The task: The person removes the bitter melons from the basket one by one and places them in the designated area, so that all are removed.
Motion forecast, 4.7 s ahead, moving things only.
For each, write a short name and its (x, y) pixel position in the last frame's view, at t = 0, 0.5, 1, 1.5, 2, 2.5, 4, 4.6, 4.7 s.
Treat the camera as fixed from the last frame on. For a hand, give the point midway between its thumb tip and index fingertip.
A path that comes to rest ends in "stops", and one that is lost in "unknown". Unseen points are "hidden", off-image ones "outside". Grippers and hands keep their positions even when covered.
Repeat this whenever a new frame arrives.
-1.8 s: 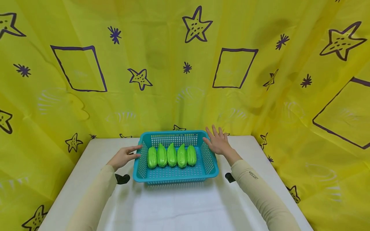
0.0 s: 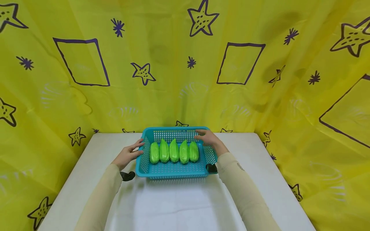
green bitter melon: (194, 151) (194, 151) (194, 151) (194, 152) (194, 152) (194, 152) (195, 148) (194, 144) (195, 143)
right hand: (197, 134) (196, 140) (195, 143) (194, 146) (194, 147) (194, 148) (194, 144) (194, 139) (195, 138)

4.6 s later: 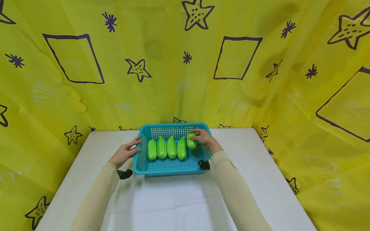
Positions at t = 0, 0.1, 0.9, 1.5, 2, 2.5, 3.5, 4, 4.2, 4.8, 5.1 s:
green bitter melon: (191, 141) (193, 140) (205, 129) (215, 130) (221, 134) (225, 143) (222, 145) stops
right hand: (191, 135) (192, 135) (206, 123) (217, 125) (222, 130) (225, 139) (223, 142) (223, 142) (223, 142) (225, 138) (226, 133)

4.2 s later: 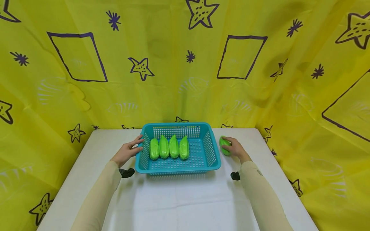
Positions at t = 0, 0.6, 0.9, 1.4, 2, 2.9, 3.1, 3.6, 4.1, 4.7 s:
right hand: (225, 142) (228, 139) (228, 133) (221, 127) (210, 124) (196, 125) (194, 128) (188, 135) (185, 141) (184, 144)

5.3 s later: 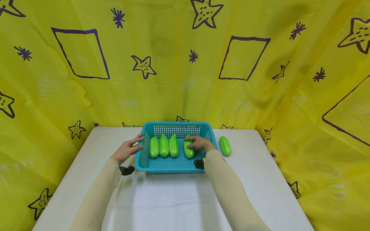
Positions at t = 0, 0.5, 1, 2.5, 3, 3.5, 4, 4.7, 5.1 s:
green bitter melon: (188, 148) (189, 147) (190, 145) (204, 131) (222, 128) (233, 135) (236, 143) (235, 146) (234, 146)
right hand: (188, 144) (188, 145) (188, 141) (205, 126) (222, 123) (234, 130) (236, 138) (235, 142) (235, 141)

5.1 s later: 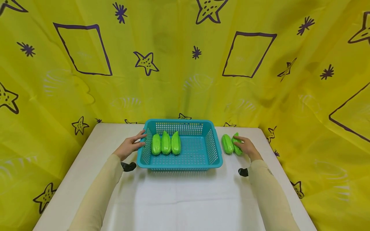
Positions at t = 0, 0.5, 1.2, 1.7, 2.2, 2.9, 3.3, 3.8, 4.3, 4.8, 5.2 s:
right hand: (237, 140) (238, 140) (241, 125) (233, 112) (212, 116) (197, 124) (195, 126) (188, 130) (181, 133) (178, 135) (175, 139)

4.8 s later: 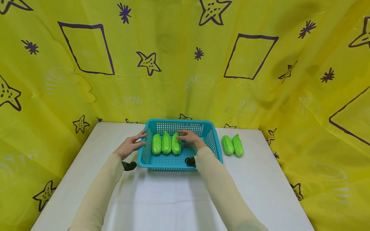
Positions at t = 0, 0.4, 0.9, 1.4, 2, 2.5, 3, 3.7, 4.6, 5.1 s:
green bitter melon: (176, 144) (176, 144) (176, 144) (181, 144) (184, 143) (185, 138) (189, 135) (198, 131) (213, 130) (221, 131)
right hand: (178, 135) (176, 139) (175, 141) (179, 141) (182, 141) (183, 135) (187, 132) (198, 126) (213, 124) (222, 125)

